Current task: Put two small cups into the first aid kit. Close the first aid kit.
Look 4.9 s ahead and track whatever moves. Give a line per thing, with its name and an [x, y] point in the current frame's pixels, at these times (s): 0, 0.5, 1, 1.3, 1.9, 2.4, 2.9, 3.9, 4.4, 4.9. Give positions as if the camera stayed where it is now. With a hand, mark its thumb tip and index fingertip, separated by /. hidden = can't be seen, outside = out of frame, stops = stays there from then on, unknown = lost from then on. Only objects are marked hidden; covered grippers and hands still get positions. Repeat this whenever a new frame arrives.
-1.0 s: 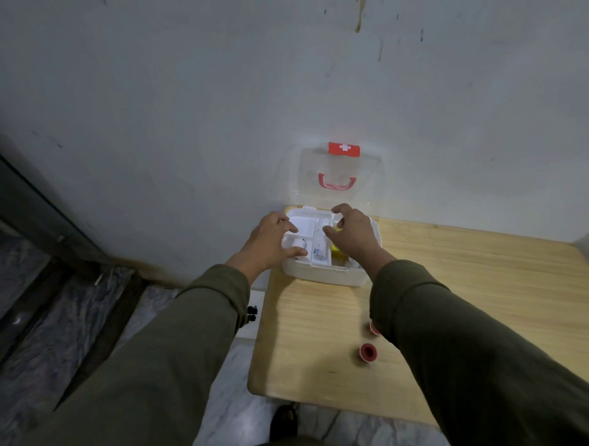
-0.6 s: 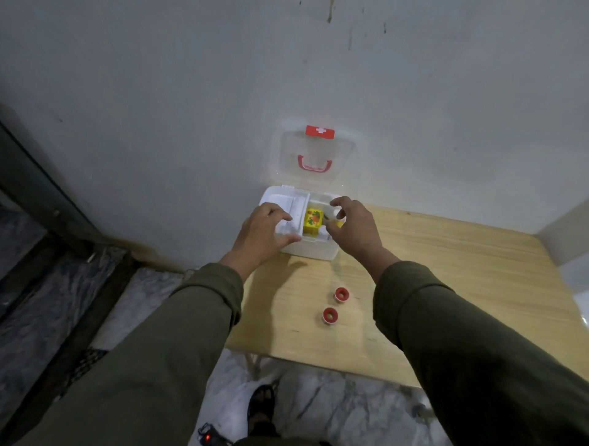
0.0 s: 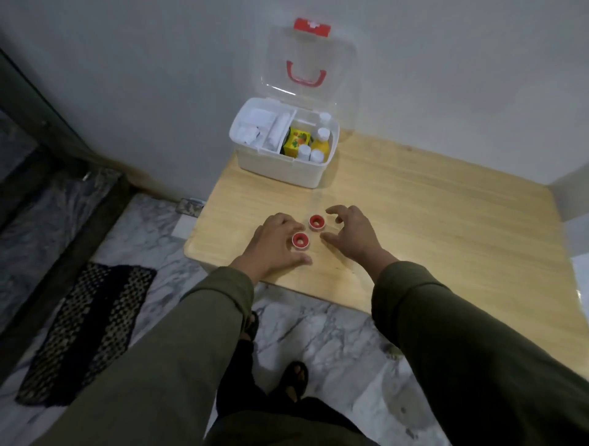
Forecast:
small red and white cup: [300, 241] [292, 233] [276, 171] [251, 114] [251, 106] [251, 109] stops
small red and white cup: [317, 223] [317, 223] [319, 169] [302, 116] [272, 108] [266, 113] [265, 116] stops
clear first aid kit lid with red handle and latch: [306, 68] [306, 68] [306, 68] [306, 68] [306, 68] [306, 68] [306, 68] [301, 61] [294, 61] [285, 111]
left hand: [313, 259]/[302, 226] [303, 246]/[292, 224] [287, 188]/[276, 166] [260, 130]/[252, 108] [253, 118]/[257, 97] [252, 117]/[259, 101] [250, 118]/[257, 102] [282, 53]/[272, 9] [278, 61]/[265, 20] [268, 134]/[255, 76]
right hand: [321, 233]/[327, 209] [311, 230]/[317, 214] [310, 182]/[322, 163] [293, 129]/[305, 109] [261, 116]/[276, 102] [257, 122]/[268, 108] [257, 125]/[268, 110] [275, 45]/[299, 5] [271, 38]/[302, 2] [253, 132]/[276, 98]

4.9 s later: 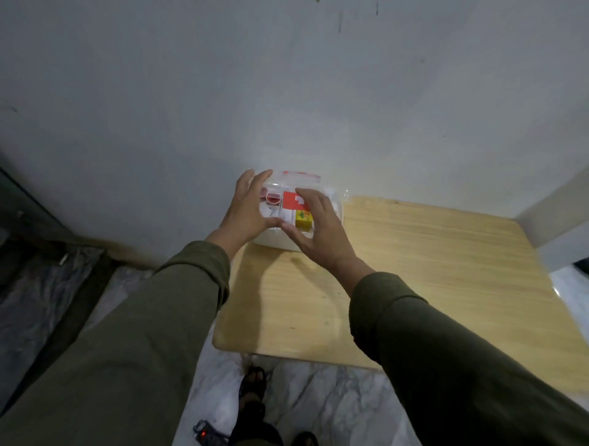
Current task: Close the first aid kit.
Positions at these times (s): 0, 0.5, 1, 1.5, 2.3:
clear first aid kit lid with red handle and latch: [297, 193] [296, 208] [297, 207] [297, 197] [301, 185]
left hand: [288, 218]/[269, 170] [282, 237]/[264, 194] [283, 239]/[271, 190] [284, 221]/[274, 173] [290, 206]/[280, 156]
right hand: [281, 223]/[296, 190] [285, 246]/[292, 218] [291, 238]/[305, 199] [294, 223]/[306, 185] [299, 210]/[307, 165]

